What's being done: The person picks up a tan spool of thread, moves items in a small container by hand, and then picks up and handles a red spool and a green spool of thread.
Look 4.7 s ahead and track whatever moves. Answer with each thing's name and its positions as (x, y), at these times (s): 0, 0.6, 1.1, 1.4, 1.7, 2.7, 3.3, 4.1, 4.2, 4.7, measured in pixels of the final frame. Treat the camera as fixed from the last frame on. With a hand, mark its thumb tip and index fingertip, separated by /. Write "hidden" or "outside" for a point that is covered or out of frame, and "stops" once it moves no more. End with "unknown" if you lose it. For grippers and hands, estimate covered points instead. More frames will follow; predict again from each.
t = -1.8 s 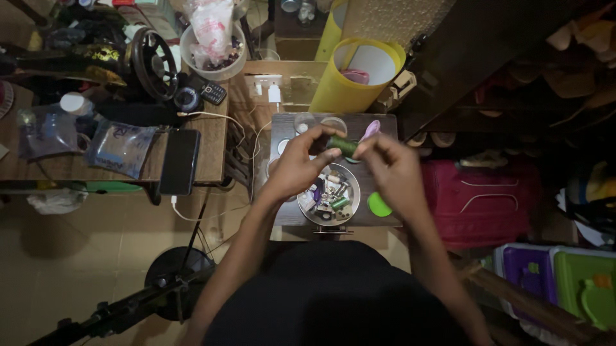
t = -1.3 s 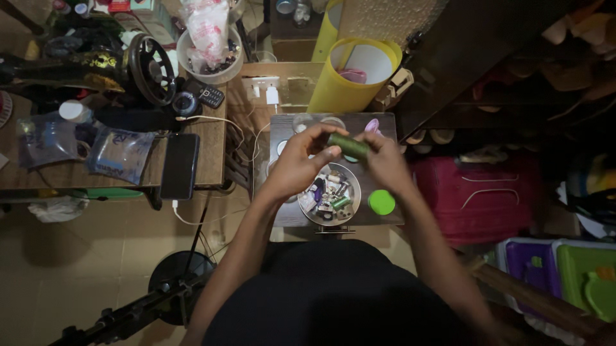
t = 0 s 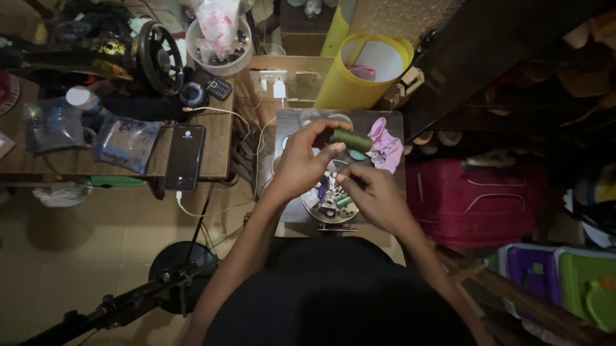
dark green thread spool: (351, 140) (344, 141) (357, 151) (349, 141) (348, 138) (355, 150) (355, 150) (328, 121) stops
left hand: (341, 148)/(344, 127) (338, 147)/(339, 128) (348, 156)/(352, 140) (342, 148)/(341, 131) (339, 144)/(341, 126) (345, 156)/(348, 139) (346, 154)/(351, 137) (309, 121)/(334, 118) stops
right hand: (341, 179)/(340, 182) (354, 158)/(351, 159) (364, 135)/(360, 136) (355, 159)/(351, 162) (341, 173)/(335, 176) (373, 130)/(368, 132) (354, 176)/(348, 174) (345, 172)/(334, 176) (346, 175)/(335, 178) (356, 154)/(360, 139)

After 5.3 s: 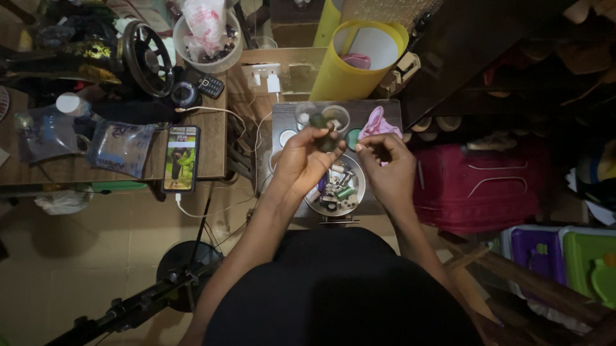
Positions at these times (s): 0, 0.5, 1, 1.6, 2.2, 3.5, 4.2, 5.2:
dark green thread spool: (322, 133) (324, 144) (316, 139) (310, 134) (321, 145) (298, 146) (295, 150) (319, 145)
left hand: (323, 130)/(326, 122) (351, 144)/(352, 142) (343, 135)/(344, 137) (335, 131)/(339, 132) (347, 142)/(348, 143) (320, 144)/(322, 143) (316, 147)/(316, 149) (340, 148)/(334, 141)
right hand: (358, 148)/(362, 144) (359, 148)/(366, 144) (363, 153)/(365, 153) (354, 149)/(352, 146) (399, 137)/(391, 139) (468, 126)/(459, 130) (459, 130)/(449, 133) (340, 157)/(346, 153)

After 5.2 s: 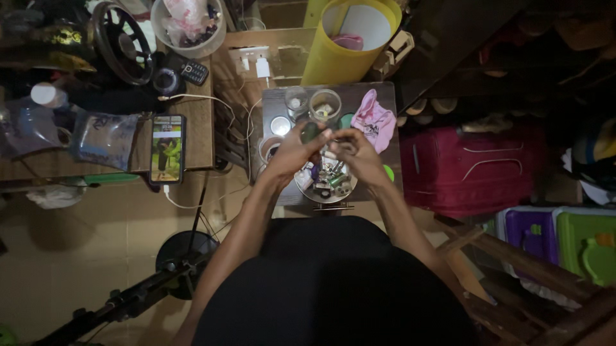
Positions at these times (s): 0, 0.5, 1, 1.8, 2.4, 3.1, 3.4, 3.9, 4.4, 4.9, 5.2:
dark green thread spool: (310, 132) (309, 125) (332, 125) (368, 118) (343, 149) (319, 136) (312, 131) (319, 115) (329, 91) (323, 91) (322, 97)
left hand: (331, 134)/(326, 127) (316, 135)/(309, 118) (326, 128)/(328, 121) (368, 121)/(367, 106) (350, 161)/(351, 146) (314, 143)/(321, 104) (307, 141)/(299, 125) (318, 123)/(308, 105) (318, 98)/(328, 92) (318, 101)/(317, 94) (323, 112)/(323, 90)
right hand: (332, 143)/(339, 139) (337, 139)/(331, 146) (337, 142)/(332, 147) (370, 156)/(365, 164) (362, 135)/(360, 147) (330, 144)/(325, 149) (327, 148)/(323, 149) (350, 138)/(352, 139) (379, 140)/(371, 140) (381, 129)/(373, 139) (366, 127)/(359, 133)

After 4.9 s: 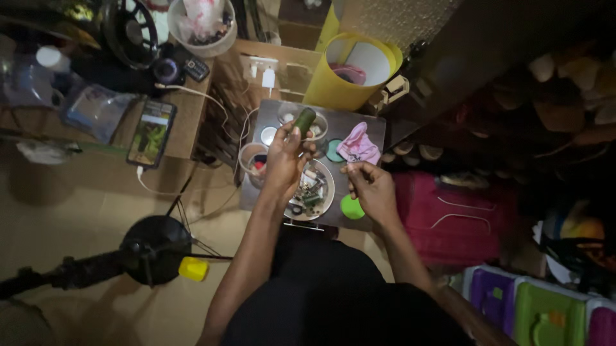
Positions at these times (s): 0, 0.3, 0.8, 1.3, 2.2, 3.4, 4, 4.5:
dark green thread spool: (303, 122) (300, 127) (282, 144) (281, 150) (269, 134) (255, 138) (244, 131) (215, 122)
left hand: (296, 131)/(299, 124) (298, 142)/(303, 122) (305, 146)/(298, 157) (300, 160)/(305, 157) (292, 140)/(298, 139) (276, 142)/(285, 145) (263, 131)/(278, 132) (233, 118)/(247, 118)
right hand: (349, 167)/(342, 175) (336, 162)/(330, 167) (317, 157)/(310, 161) (311, 157)/(307, 159) (313, 157)/(307, 157) (342, 141)/(334, 143) (305, 154)/(321, 135) (311, 160)/(305, 164)

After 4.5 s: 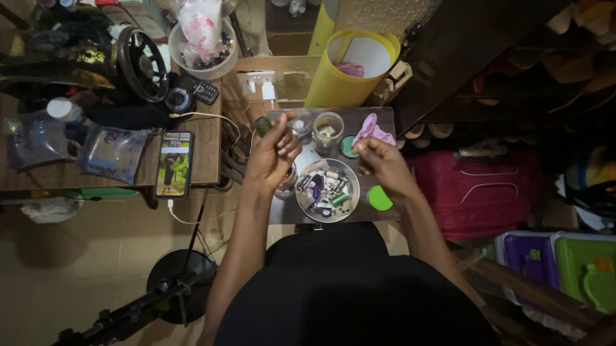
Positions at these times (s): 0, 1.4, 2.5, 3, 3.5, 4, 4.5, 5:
dark green thread spool: (264, 127) (286, 132) (328, 146) stops
left hand: (282, 119)/(293, 118) (308, 132)/(312, 126) (346, 148)/(342, 145) (346, 148)/(344, 146) (343, 149)/(342, 144) (342, 148)/(341, 142) (345, 150)/(344, 139) (353, 147)/(352, 143)
right hand: (357, 149)/(351, 155) (359, 148)/(353, 152) (352, 150)/(355, 144) (354, 149)/(358, 145) (362, 145)/(366, 140) (362, 146)/(362, 145) stops

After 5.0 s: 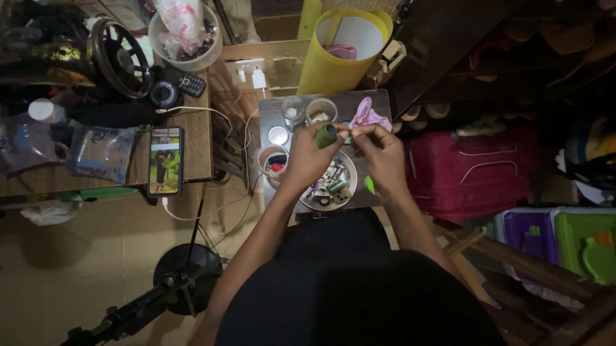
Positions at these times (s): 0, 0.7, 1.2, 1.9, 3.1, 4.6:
dark green thread spool: (325, 136) (322, 135) (308, 132) (278, 122) (321, 138) (321, 134)
left hand: (346, 135)/(346, 130) (343, 134)/(340, 130) (330, 132)/(331, 129) (300, 116)/(298, 117) (347, 143)/(352, 144) (340, 135)/(340, 129)
right hand: (356, 133)/(354, 135) (347, 136)/(345, 136) (381, 131)/(374, 133) (397, 131)/(396, 132) (356, 135)/(336, 137) (351, 145)/(343, 145)

